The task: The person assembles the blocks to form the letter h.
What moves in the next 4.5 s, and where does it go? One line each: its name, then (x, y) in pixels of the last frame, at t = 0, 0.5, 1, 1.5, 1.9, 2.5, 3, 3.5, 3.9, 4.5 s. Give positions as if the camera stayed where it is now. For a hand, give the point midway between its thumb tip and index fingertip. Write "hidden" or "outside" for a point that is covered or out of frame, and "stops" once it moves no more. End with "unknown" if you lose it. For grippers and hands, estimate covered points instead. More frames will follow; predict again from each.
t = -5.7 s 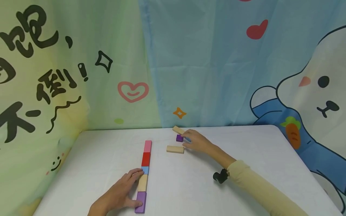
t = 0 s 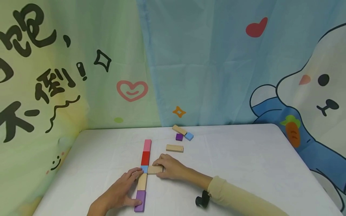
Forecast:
light blue square block: (189, 136) (189, 136) (189, 136) (189, 136) (189, 136) (189, 136) (190, 136) (179, 154) (169, 168) (167, 169)
right hand: (160, 169) (159, 168) (160, 168) (180, 151) (191, 138) (193, 136) (194, 135) (183, 152) (173, 167) (171, 168)

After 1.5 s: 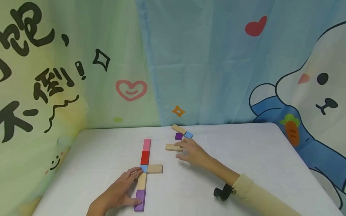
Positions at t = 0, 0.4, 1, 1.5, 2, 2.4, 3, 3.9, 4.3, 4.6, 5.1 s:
light blue square block: (189, 135) (189, 135) (189, 135) (189, 135) (178, 154) (168, 167) stops
right hand: (179, 150) (191, 137) (193, 135) (194, 134) (182, 152) (173, 166) (171, 167) (175, 144) (180, 135) stops

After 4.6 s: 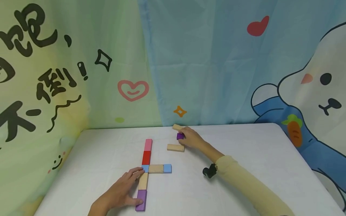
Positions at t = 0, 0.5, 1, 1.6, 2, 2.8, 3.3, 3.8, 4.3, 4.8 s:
dark purple square block: (180, 136) (180, 136) (181, 136) (181, 136) (180, 135) (178, 157) (177, 168) stops
right hand: (183, 135) (182, 135) (182, 135) (183, 135) (183, 134) (182, 157) (179, 167) (178, 168) (178, 163) (175, 148)

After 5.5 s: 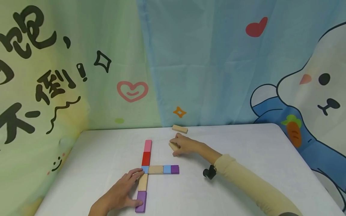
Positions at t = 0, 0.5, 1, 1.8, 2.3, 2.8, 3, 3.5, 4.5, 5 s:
long plain wooden block: (175, 148) (175, 149) (177, 150) (185, 151) (185, 159) (183, 173) (183, 175) stops
right hand: (176, 147) (177, 147) (179, 149) (185, 149) (186, 158) (185, 172) (184, 174) (184, 175) (183, 166) (183, 174)

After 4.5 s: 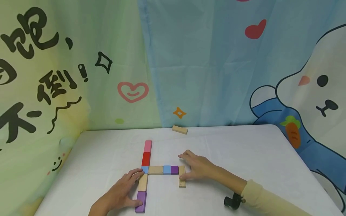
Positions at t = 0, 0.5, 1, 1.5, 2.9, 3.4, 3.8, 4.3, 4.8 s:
right hand: (182, 166) (183, 175) (181, 170) (179, 151) (178, 133) stops

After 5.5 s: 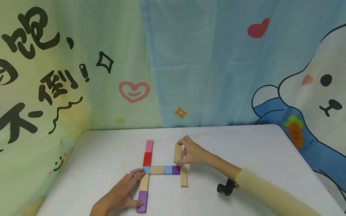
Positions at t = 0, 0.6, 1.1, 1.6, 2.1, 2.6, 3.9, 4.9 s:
long plain wooden block: (178, 153) (187, 199) stops
right hand: (181, 152) (187, 195) (186, 196) (187, 196) (186, 197) (186, 199) (190, 191) (193, 189)

